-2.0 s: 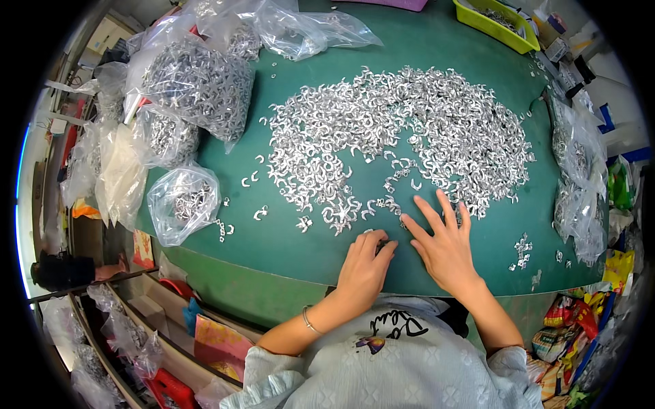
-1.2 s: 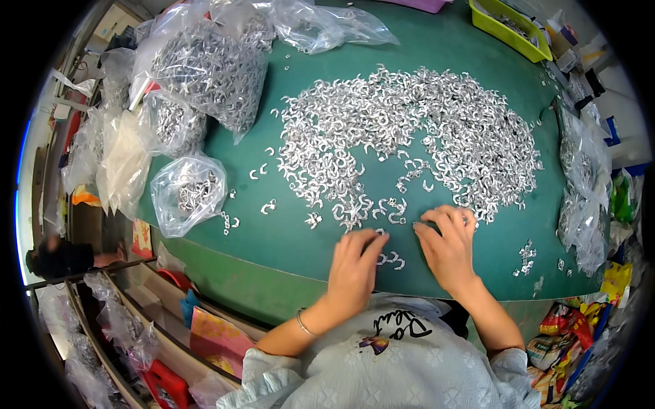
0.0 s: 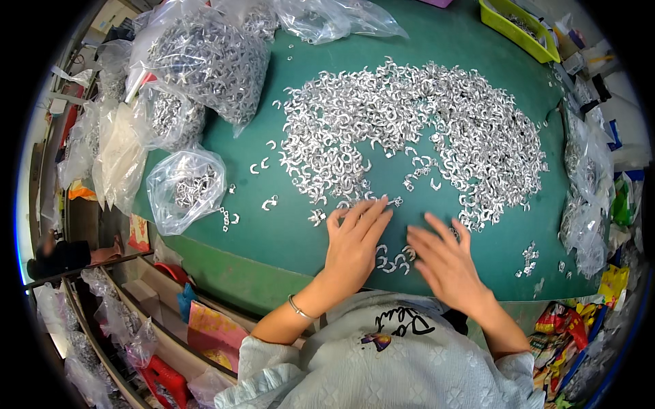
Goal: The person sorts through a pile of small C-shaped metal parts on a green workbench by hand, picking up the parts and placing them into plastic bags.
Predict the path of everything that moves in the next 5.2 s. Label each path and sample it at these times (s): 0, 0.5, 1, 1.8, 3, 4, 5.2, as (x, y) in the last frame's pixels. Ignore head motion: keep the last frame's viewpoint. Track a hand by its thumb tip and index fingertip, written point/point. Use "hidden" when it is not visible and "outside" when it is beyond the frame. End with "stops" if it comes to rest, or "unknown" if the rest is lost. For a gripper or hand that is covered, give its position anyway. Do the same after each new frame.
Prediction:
left hand: (367, 237)/(388, 212) (385, 277)/(400, 254) (410, 272)/(419, 252) (411, 261)/(424, 241) (399, 260)/(408, 246) (392, 233)/(421, 205) (395, 207)/(403, 179)
right hand: (417, 264)/(411, 237) (440, 261)/(438, 232) (444, 275)/(460, 233) (451, 273)/(454, 245) (489, 269)/(514, 246) (451, 219)/(455, 191) (451, 227)/(450, 201)

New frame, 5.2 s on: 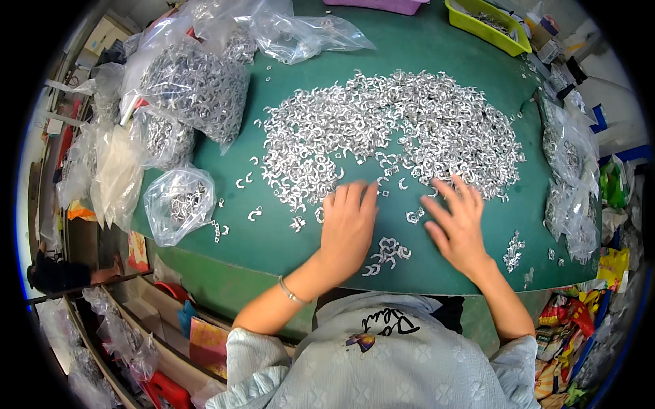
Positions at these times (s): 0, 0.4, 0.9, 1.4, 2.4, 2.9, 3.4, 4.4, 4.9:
left hand: (372, 210)/(375, 183) (376, 190)/(379, 181) (369, 244)/(385, 230) (383, 258)/(404, 237) (391, 252)/(406, 236) (354, 244)/(363, 222) (304, 235)/(301, 223) (349, 248)/(354, 223) (339, 218)/(330, 182)
right hand: (429, 225)/(425, 199) (412, 247)/(411, 213) (405, 243)/(401, 204) (415, 278)/(416, 232) (416, 253)/(425, 215) (412, 284)/(408, 244) (388, 217)/(386, 183) (360, 209)/(348, 178) (352, 219)/(334, 183)

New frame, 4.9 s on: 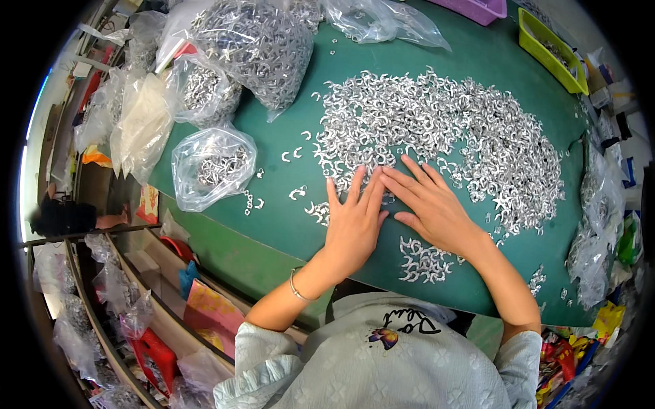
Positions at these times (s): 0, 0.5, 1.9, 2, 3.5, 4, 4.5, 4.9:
left hand: (382, 214)/(382, 177) (377, 247)/(389, 222) (394, 232)/(415, 206) (395, 237)/(416, 212) (389, 200)/(395, 192) (407, 255)/(423, 242) (412, 264)/(424, 253) (410, 267)/(424, 254)
right hand: (398, 219)/(389, 179) (428, 228)/(422, 202) (438, 261)/(436, 226) (440, 250)/(439, 215) (439, 246)/(436, 211) (451, 259)/(442, 233) (463, 247)/(440, 230) (465, 240)/(443, 222)

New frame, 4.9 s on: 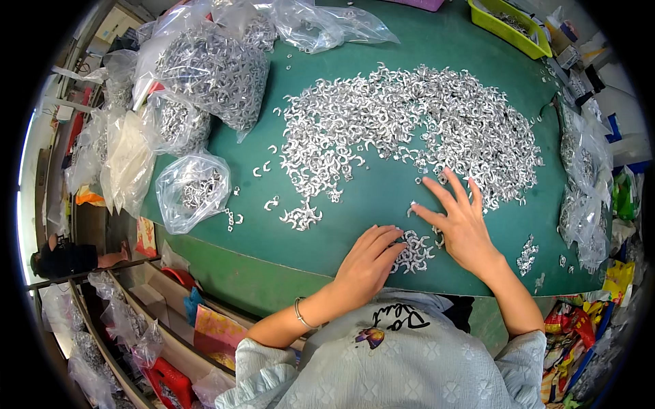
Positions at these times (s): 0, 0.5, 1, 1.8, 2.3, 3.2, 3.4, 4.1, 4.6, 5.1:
handful of C-shaped metal parts: (412, 253) (414, 253) (416, 255) (391, 253) (384, 254) (387, 291) (381, 290) (159, 126) hidden hidden
left hand: (391, 259)/(403, 244) (401, 241)/(413, 220) (399, 245)/(417, 228) (383, 286)/(402, 289) (378, 254)/(421, 278) (399, 270)/(410, 277) (387, 275)/(395, 277) (147, 117)/(150, 106) (164, 104)/(162, 97) (322, 223)/(300, 192)
right hand: (445, 224)/(418, 210) (448, 227)/(421, 209) (461, 222)/(436, 199) (401, 277)/(393, 232) (386, 282)/(365, 247) (393, 321)/(384, 311) (408, 293)/(402, 290) (420, 259)/(414, 259) (418, 265)/(412, 262) (317, 177)/(305, 143)

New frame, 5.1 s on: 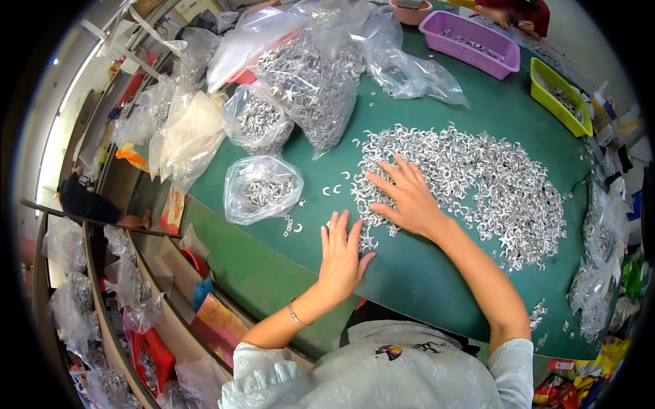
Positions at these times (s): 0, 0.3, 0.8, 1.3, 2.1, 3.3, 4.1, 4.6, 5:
small silver metal part: hidden hidden hidden (413, 254) (606, 242) hidden hidden hidden hidden
star-shaped metal part: hidden hidden hidden hidden (429, 251) (429, 251) (421, 248) (447, 265) (470, 280)
left hand: (369, 253)/(358, 221) (369, 257)/(370, 233) (397, 261)/(404, 248) (411, 267)/(411, 253) (382, 264)/(386, 251) (395, 268)/(406, 255) (405, 259)/(410, 247) (412, 263)/(421, 251) (423, 280)/(432, 269)
right hand: (375, 212)/(373, 179) (405, 251)/(398, 232) (442, 236)/(444, 223) (415, 255)/(415, 250) (599, 240)/(603, 239) (442, 280)/(446, 253) (453, 295)/(457, 270) (451, 294)/(452, 276) (433, 286)/(435, 277)

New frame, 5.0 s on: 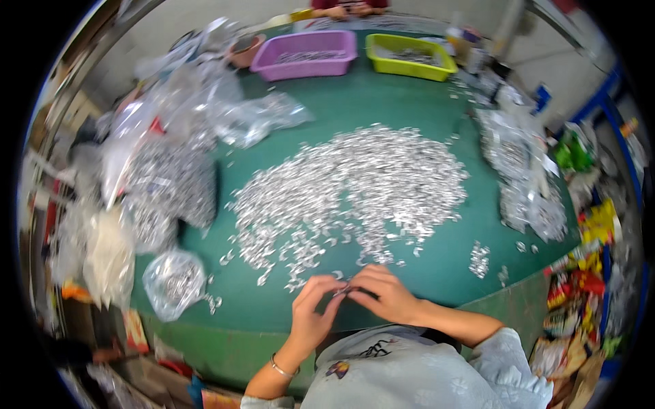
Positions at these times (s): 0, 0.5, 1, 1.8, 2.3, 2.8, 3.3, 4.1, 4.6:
left hand: (340, 295)/(340, 283) (360, 294)/(357, 288) (351, 279)/(350, 278) (286, 280)/(280, 262) (334, 290)/(339, 269) (344, 301)/(345, 287) (364, 282)/(378, 264) (382, 286)/(386, 262) (382, 303)/(400, 281)
right hand: (353, 296)/(350, 287) (377, 283)/(377, 282) (378, 277)/(376, 278) (379, 272)/(374, 266) (373, 297)/(361, 276) (431, 294)/(431, 270) (415, 307)/(412, 278) (427, 282)/(432, 250) (424, 269)/(425, 245)

